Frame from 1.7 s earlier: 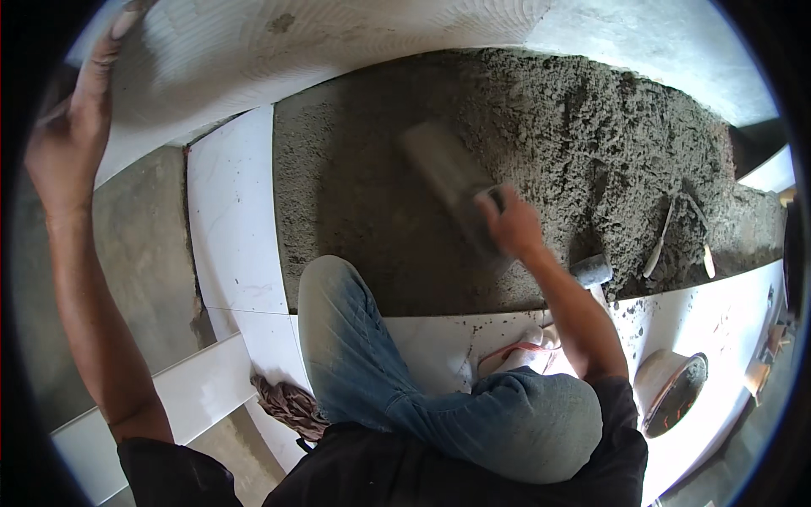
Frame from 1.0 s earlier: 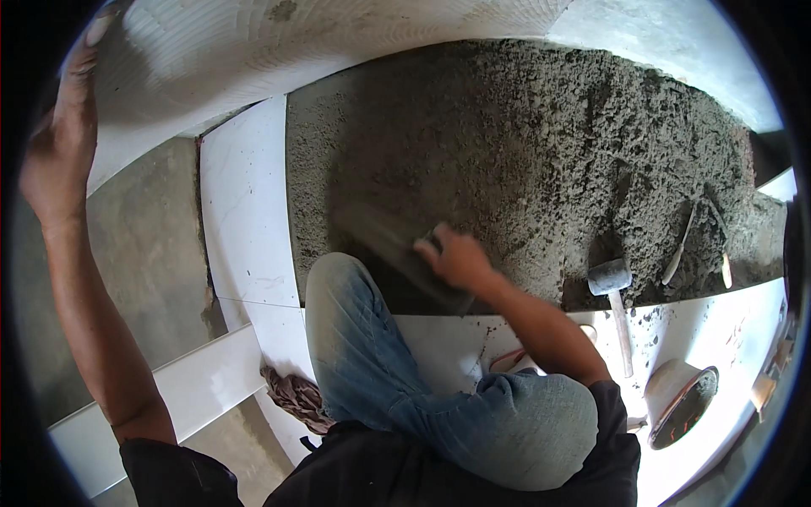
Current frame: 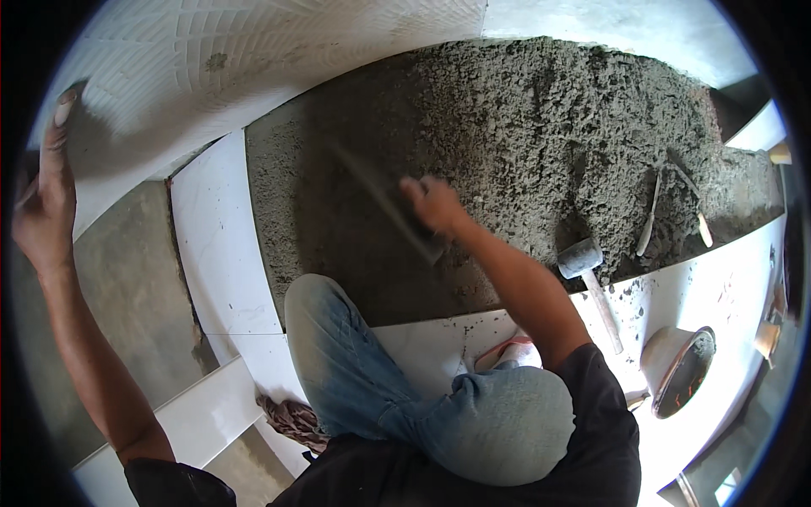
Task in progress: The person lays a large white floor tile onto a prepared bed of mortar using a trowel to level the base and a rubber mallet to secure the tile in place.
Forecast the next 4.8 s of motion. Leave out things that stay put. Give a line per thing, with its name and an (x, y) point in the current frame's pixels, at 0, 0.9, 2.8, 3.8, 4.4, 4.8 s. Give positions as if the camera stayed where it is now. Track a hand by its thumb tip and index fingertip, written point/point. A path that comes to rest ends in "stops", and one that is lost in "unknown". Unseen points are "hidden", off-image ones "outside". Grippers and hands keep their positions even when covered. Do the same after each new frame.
large white floor tile: hidden (251, 34) (241, 71) outside (214, 30) (260, 51)
long flat rectangular trowel: (389, 205) (455, 119) (400, 152) (358, 123) (415, 222) (393, 233)
right hand: (410, 184)/(425, 189) (476, 112)/(480, 131) (402, 141)/(423, 131) (348, 97)/(373, 84) (405, 205)/(421, 175) (394, 255)/(408, 234)

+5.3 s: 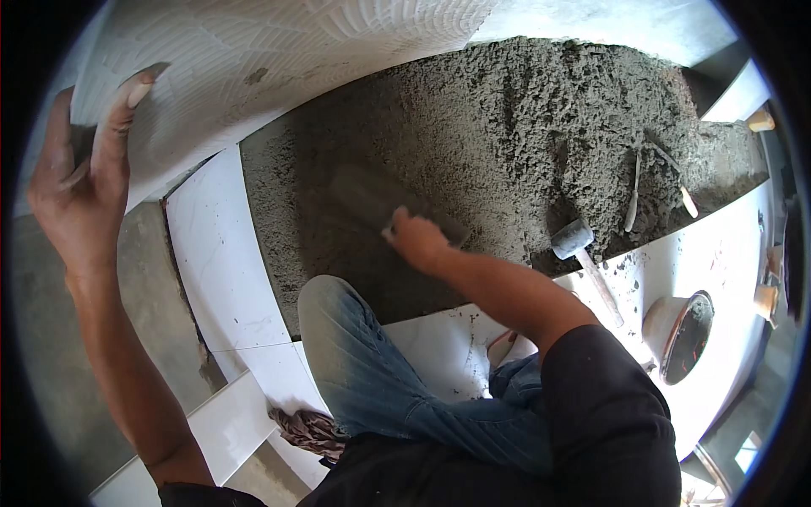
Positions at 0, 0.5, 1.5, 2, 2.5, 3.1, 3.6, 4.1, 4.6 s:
large white floor tile: (260, 66) (263, 67) (263, 82) (316, 46) (383, 187) (372, 198) (374, 201) (358, 204) (349, 193)
long flat rectangular trowel: (395, 213) (457, 212) (475, 243) (631, 145) stops
left hand: (115, 104)/(86, 85) (116, 106)/(90, 88) (125, 122)/(106, 98) (143, 96)/(115, 81) (303, 326)/(284, 320) (442, 308)/(442, 282) (300, 275)/(275, 279) (296, 289)/(277, 287) (298, 280)/(274, 267)
right hand: (387, 233)/(405, 222) (439, 228)/(458, 219) (489, 259)/(488, 233) (626, 121)/(643, 125) (476, 127)/(441, 131) (499, 173)/(498, 176) (510, 167)/(522, 173) (500, 136)/(510, 132) (444, 75)/(473, 68)

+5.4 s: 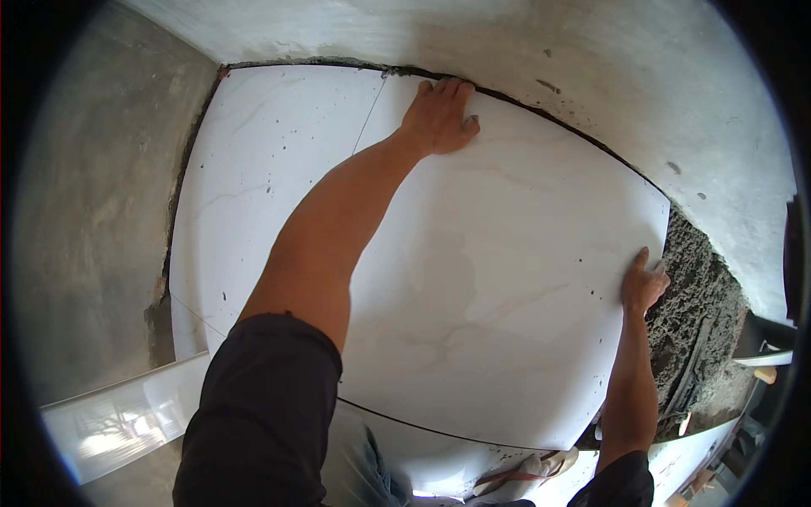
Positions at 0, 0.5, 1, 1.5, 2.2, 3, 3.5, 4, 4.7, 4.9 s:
large white floor tile: (488, 266) (473, 290) (493, 275) (472, 295) (470, 262) (477, 254) (496, 272) (481, 275) (479, 286) (477, 285)
right hand: (643, 251)/(662, 263) (611, 333)/(636, 335) (623, 337)/(618, 346) (634, 329)/(617, 344) (495, 422)/(494, 409) (605, 446)/(611, 437) (597, 382)/(591, 385) (609, 380)/(587, 381) (616, 374)/(601, 377) (616, 373)/(602, 376)

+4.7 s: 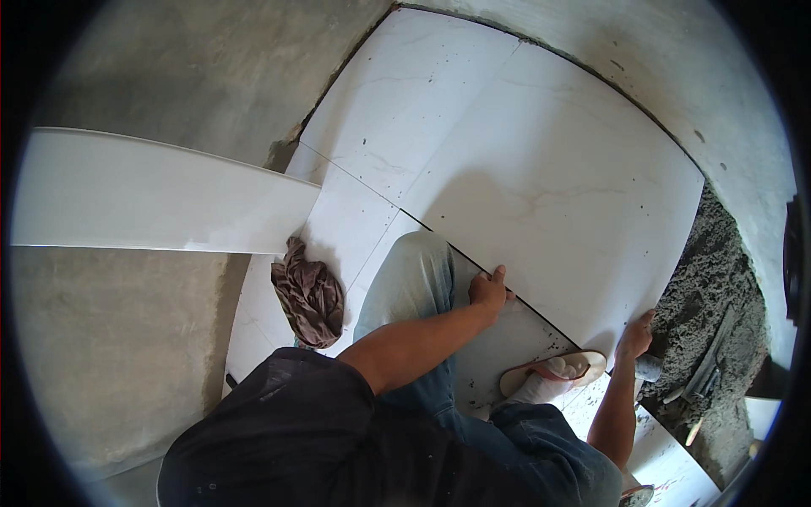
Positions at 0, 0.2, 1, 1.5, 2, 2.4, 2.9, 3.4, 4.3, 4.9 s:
rubber mallet with wooden handle: (644, 374) (644, 374) (644, 374) (644, 374) (626, 390) (617, 350) (618, 321) (705, 263) (675, 224) (644, 182)
left hand: (502, 265)/(501, 280) (504, 269)/(502, 284) (503, 275)/(496, 288) (529, 228)/(524, 193) (570, 226)/(584, 196) (492, 178)/(487, 146) (442, 176)/(427, 147) (489, 124)/(457, 106) (589, 134)/(575, 103) (589, 131)/(573, 103)
right hand: (653, 307)/(639, 320) (653, 309)/(639, 322) (646, 309)/(633, 323) (637, 314)/(636, 316) (605, 413)/(614, 419) (607, 385)/(604, 388) (609, 354)/(603, 364) (678, 278)/(668, 288) (660, 255)/(668, 261) (643, 210)/(648, 225)

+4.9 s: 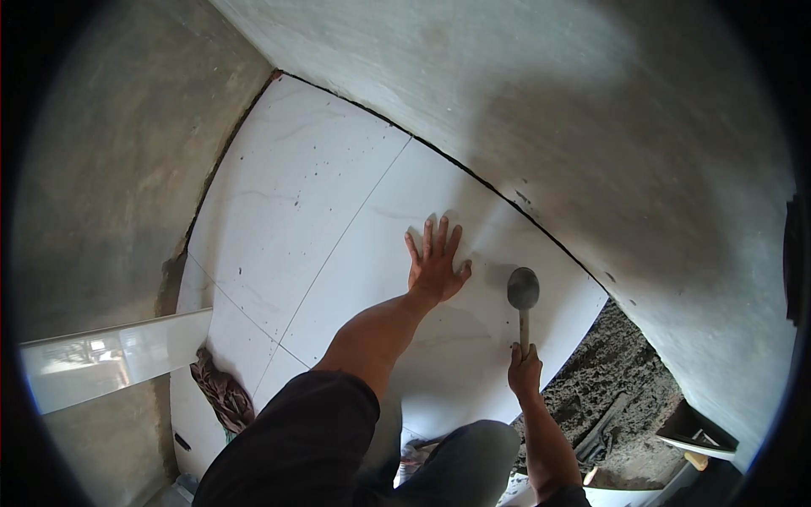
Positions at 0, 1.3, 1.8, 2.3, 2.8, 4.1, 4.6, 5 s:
rubber mallet with wooden handle: (523, 317) (548, 299) (559, 301) (561, 308) (541, 336) (511, 377) (500, 395) (498, 393)
left hand: (469, 261)/(458, 223) (390, 195)/(374, 164) (388, 193)/(375, 161) (372, 171)/(366, 143) (505, 198)/(515, 175) (456, 330)/(470, 308) unknown
right hand: (518, 341)/(523, 350) (545, 338)/(543, 351) (560, 338)/(555, 349) (561, 355)/(548, 367) (538, 388)/(528, 388) (513, 428)/(505, 425) (499, 438)/(496, 433) (495, 442)/(491, 437)

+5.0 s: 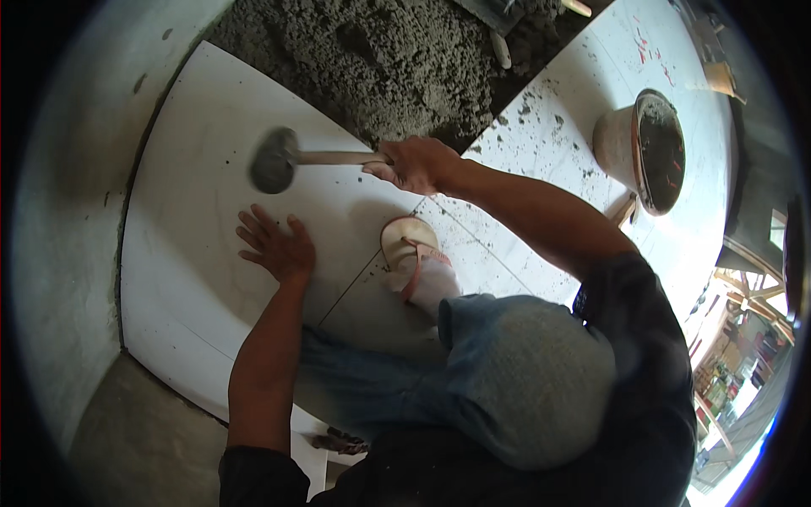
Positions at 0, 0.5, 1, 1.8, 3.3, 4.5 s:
rubber mallet with wooden handle: (313, 158) (292, 156) (269, 157) (334, 108) (363, 94) (312, 108)
left hand: (291, 216)/(253, 206) (308, 233)/(269, 214) (325, 242)/(293, 215) (347, 249)/(324, 216) (266, 339)/(248, 356) (145, 243)/(132, 263)
right hand: (361, 172)/(389, 165) (337, 169)/(366, 161) (335, 167)/(363, 164) (380, 128)/(405, 140) (399, 119)/(423, 138) (347, 125)/(359, 115)

